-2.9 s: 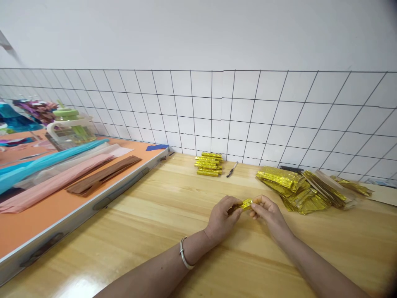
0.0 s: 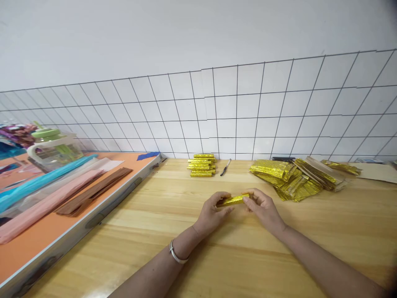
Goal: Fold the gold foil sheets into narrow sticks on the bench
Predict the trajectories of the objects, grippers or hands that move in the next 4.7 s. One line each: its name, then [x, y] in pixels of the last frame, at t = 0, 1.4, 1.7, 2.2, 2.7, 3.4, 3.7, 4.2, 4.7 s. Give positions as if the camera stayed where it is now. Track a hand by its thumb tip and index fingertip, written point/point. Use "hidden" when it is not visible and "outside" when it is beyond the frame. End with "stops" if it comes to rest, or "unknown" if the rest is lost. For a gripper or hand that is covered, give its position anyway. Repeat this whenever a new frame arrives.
folded gold foil stick: [234, 200] [233, 201] [233, 205] [233, 205] [232, 202] [232, 208] [236, 211] [216, 199] [210, 197]
left hand: [232, 208]/[230, 198] [223, 202]/[222, 200] [222, 206]/[221, 203] [222, 206]/[223, 202] [225, 200]/[224, 191] [243, 215]/[240, 206] [247, 219]/[245, 214] [218, 202]/[221, 193] [210, 200]/[214, 194]
right hand: [245, 199]/[243, 195] [243, 205]/[240, 199] [242, 208]/[240, 201] [243, 209]/[238, 202] [241, 207]/[236, 198] [234, 219]/[229, 213] [234, 221]/[231, 216] [236, 216]/[231, 204] [236, 216]/[231, 206]

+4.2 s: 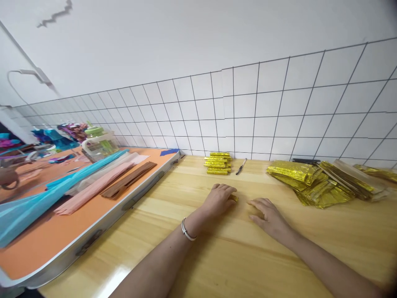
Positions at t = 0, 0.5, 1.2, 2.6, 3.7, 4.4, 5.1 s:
folded gold foil stick: [232, 198] [226, 195] [223, 192] [219, 162] hidden hidden hidden
gold foil sheet with tan paper backing: hidden hidden hidden hidden hidden [303, 186] [330, 161]
left hand: [234, 201]/[238, 192] [226, 198]/[230, 193] [222, 195]/[226, 189] [215, 162]/[214, 159] [245, 188]/[246, 190] [247, 191]/[248, 193] [248, 194]/[249, 193]
right hand: [253, 216]/[248, 204] [252, 216]/[247, 206] [252, 217]/[247, 211] [253, 217]/[250, 215] [303, 181]/[303, 166] [304, 187]/[309, 193] [357, 162]/[355, 162]

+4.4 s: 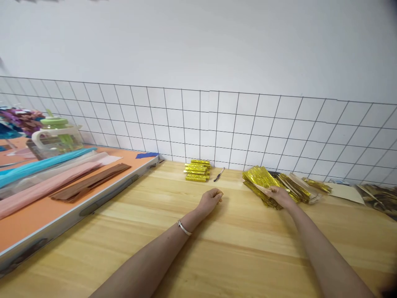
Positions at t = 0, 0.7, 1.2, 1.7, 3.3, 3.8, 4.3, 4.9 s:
gold foil sheet with tan paper backing: [265, 190] [281, 170] [242, 186] [234, 211] [224, 202] [226, 196] [230, 193] [232, 195]
left hand: [222, 195]/[222, 197] [223, 197]/[223, 197] [215, 185]/[219, 181] unknown
right hand: [266, 191]/[269, 197] [296, 172]/[295, 172] [265, 177]/[262, 179] [249, 195]/[249, 190] [236, 207]/[233, 205] [244, 200]/[241, 196] [236, 199]/[243, 188] [238, 206]/[235, 195]

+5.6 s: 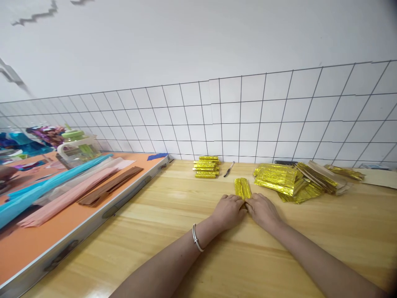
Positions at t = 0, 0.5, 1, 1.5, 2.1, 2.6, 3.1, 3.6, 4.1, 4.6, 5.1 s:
gold foil sheet with tan paper backing: [243, 192] [243, 197] [244, 209] [246, 220] [245, 218] [245, 219] [244, 219] [244, 219] [244, 219] [246, 221] [240, 220]
left hand: [245, 208]/[245, 207] [245, 213]/[243, 215] [242, 228]/[248, 224] [241, 242]/[249, 226] [245, 248]/[248, 220] [246, 255]/[251, 227] [249, 255]/[249, 221] [247, 251]/[246, 219] [247, 252]/[250, 229] [247, 251]/[252, 241] [232, 233]/[230, 235]
right hand: [248, 204]/[248, 207] [247, 220]/[252, 223] [255, 195]/[253, 189] [252, 200]/[254, 201] [254, 202]/[255, 202] [254, 201]/[256, 203] [255, 202]/[256, 203] [253, 202]/[251, 197] [251, 201]/[244, 196] [250, 201]/[246, 199] [255, 214]/[258, 215]

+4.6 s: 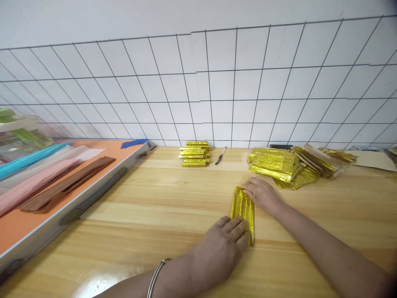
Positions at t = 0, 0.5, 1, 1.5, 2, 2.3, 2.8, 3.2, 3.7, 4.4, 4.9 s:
gold foil sheet with tan paper backing: [243, 214] [236, 213] [226, 215] [226, 217] [227, 217] [228, 216] [230, 217] [230, 219] [228, 219] [231, 220] [233, 220]
left hand: [246, 251]/[251, 237] [228, 230]/[225, 232] [235, 242]/[235, 226] [231, 261]/[233, 231] [222, 248]/[220, 219] [225, 258]/[220, 221] [231, 257]/[227, 214] [231, 262]/[228, 216] [219, 266]/[224, 219] [224, 285]/[224, 224] [227, 290]/[226, 226]
right hand: [246, 191]/[241, 188] [252, 205]/[256, 206] [235, 220]/[226, 209] [240, 226]/[232, 207] [241, 227]/[233, 207] [240, 240]/[230, 215] [241, 250]/[231, 217] [236, 243]/[231, 211] [243, 238]/[235, 206] [250, 223]/[241, 199] [230, 257]/[222, 218]

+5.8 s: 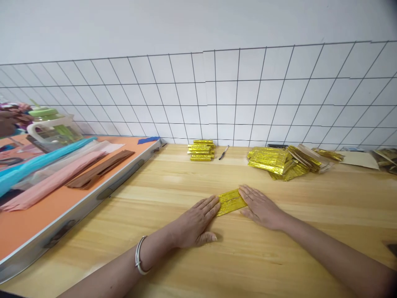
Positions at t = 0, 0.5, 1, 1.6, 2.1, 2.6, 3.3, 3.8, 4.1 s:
gold foil sheet with tan paper backing: [230, 202] [227, 204] [231, 207] [229, 195] [232, 194] [231, 195] [233, 199] stops
left hand: [217, 241]/[223, 205] [226, 244]/[226, 214] [243, 257]/[232, 227] [240, 226]/[244, 217] [236, 242]/[254, 211] [236, 243]/[254, 213] [226, 197]/[230, 185] [226, 214]/[229, 186] [225, 214]/[231, 183]
right hand: [242, 213]/[239, 191] [244, 196]/[235, 186] [224, 198]/[225, 182] [219, 194]/[214, 178] [218, 187]/[213, 175] [236, 193]/[227, 180] [235, 197]/[228, 180] [242, 206]/[236, 177] [243, 208]/[236, 179]

